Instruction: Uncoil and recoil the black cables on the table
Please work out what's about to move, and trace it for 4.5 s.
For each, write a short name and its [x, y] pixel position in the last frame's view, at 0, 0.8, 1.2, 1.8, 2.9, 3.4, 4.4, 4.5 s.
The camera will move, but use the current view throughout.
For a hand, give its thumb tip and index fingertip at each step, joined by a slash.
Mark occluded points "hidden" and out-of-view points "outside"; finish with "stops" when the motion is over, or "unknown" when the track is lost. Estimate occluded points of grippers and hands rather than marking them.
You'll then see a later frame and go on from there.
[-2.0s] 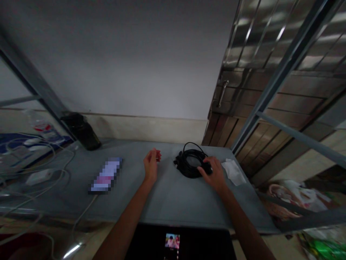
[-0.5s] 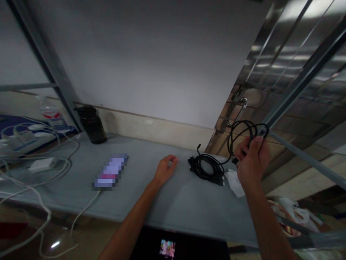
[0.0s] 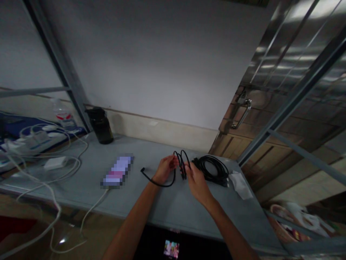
black cable: [177, 166] [214, 192] [203, 189] [171, 176] [170, 155] [171, 154] [176, 154] [176, 153]
black cable: hidden hidden hidden hidden hidden hidden [234, 157] [243, 156]
left hand: [175, 154]/[177, 158] [169, 155]/[169, 153] [170, 157]/[171, 154] [172, 154]/[174, 153] [164, 155]/[159, 149] [159, 153]/[158, 148] [169, 152]/[168, 152] [172, 153]/[170, 152]

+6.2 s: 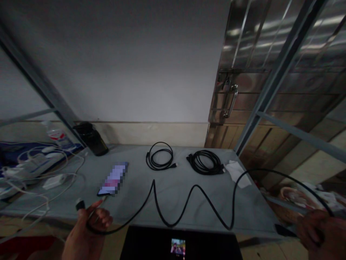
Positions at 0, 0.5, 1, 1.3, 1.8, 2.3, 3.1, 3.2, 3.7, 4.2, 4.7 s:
black cable: [194, 189] [164, 197] [159, 166] [160, 160] [161, 159] stops
black cable: hidden hidden hidden hidden hidden [207, 160] [212, 150] [215, 149] [174, 193] [190, 208] [193, 198]
left hand: [89, 205]/[100, 204] [142, 200]/[153, 198] unknown

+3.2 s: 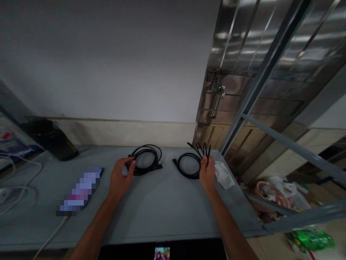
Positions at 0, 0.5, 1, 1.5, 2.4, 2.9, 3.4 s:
black cable: [202, 152] [157, 205] [175, 218] [178, 209] [143, 159] stops
left hand: [136, 162]/[134, 158] [155, 213]/[161, 201] [39, 237]/[58, 223] [71, 226]/[85, 215] [136, 156]/[134, 157] [138, 159]/[137, 153] [148, 167]/[147, 166]
right hand: [205, 157]/[202, 161] [166, 235]/[162, 216] unknown

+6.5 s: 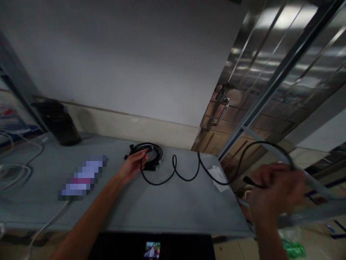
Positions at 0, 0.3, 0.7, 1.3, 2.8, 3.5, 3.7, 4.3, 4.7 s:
black cable: [196, 172] [161, 175] [158, 164] [148, 155] [176, 167] stops
left hand: [145, 154]/[148, 150] [155, 160]/[159, 160] [148, 157]/[152, 149] [144, 152]/[135, 146] [149, 154]/[148, 155] [150, 155]/[150, 153] [156, 160]/[158, 152] [165, 169]/[165, 164] [163, 164]/[164, 159]
right hand: [294, 174]/[270, 176] [156, 180]/[156, 179] [143, 178]/[147, 174] [134, 173]/[143, 163] [169, 189]/[174, 178] [170, 165]/[169, 162] [159, 175]/[159, 171] [173, 187]/[177, 178] [173, 186]/[178, 176]

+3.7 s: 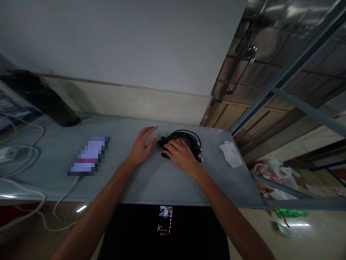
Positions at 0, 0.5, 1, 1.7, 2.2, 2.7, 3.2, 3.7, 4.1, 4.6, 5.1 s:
left hand: [158, 137]/[160, 129] [169, 147]/[169, 141] [166, 142]/[168, 135] [158, 137]/[162, 131] [152, 133]/[157, 132] stops
right hand: [163, 153]/[164, 148] [179, 164]/[184, 155] [179, 163]/[185, 153] [216, 140]/[210, 142] [221, 140]/[213, 144] [220, 139]/[212, 145] [219, 139]/[211, 146] stops

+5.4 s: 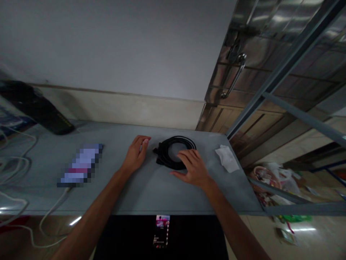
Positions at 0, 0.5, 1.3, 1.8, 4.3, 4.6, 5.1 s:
black cable: [176, 152] [183, 147] [190, 146] [210, 128] [151, 188] [145, 174] [147, 155]
left hand: [147, 140]/[152, 139] [148, 141]/[152, 140] [148, 141]/[152, 140] [148, 142]/[153, 141] [122, 196]/[137, 191] [132, 182]/[132, 173] [138, 166]/[141, 156]
right hand: [171, 173]/[176, 158] [177, 165]/[183, 159] [183, 156]/[185, 155] [214, 131]/[210, 140] [159, 220]/[151, 213] [146, 201]/[145, 194] [163, 164]/[158, 158]

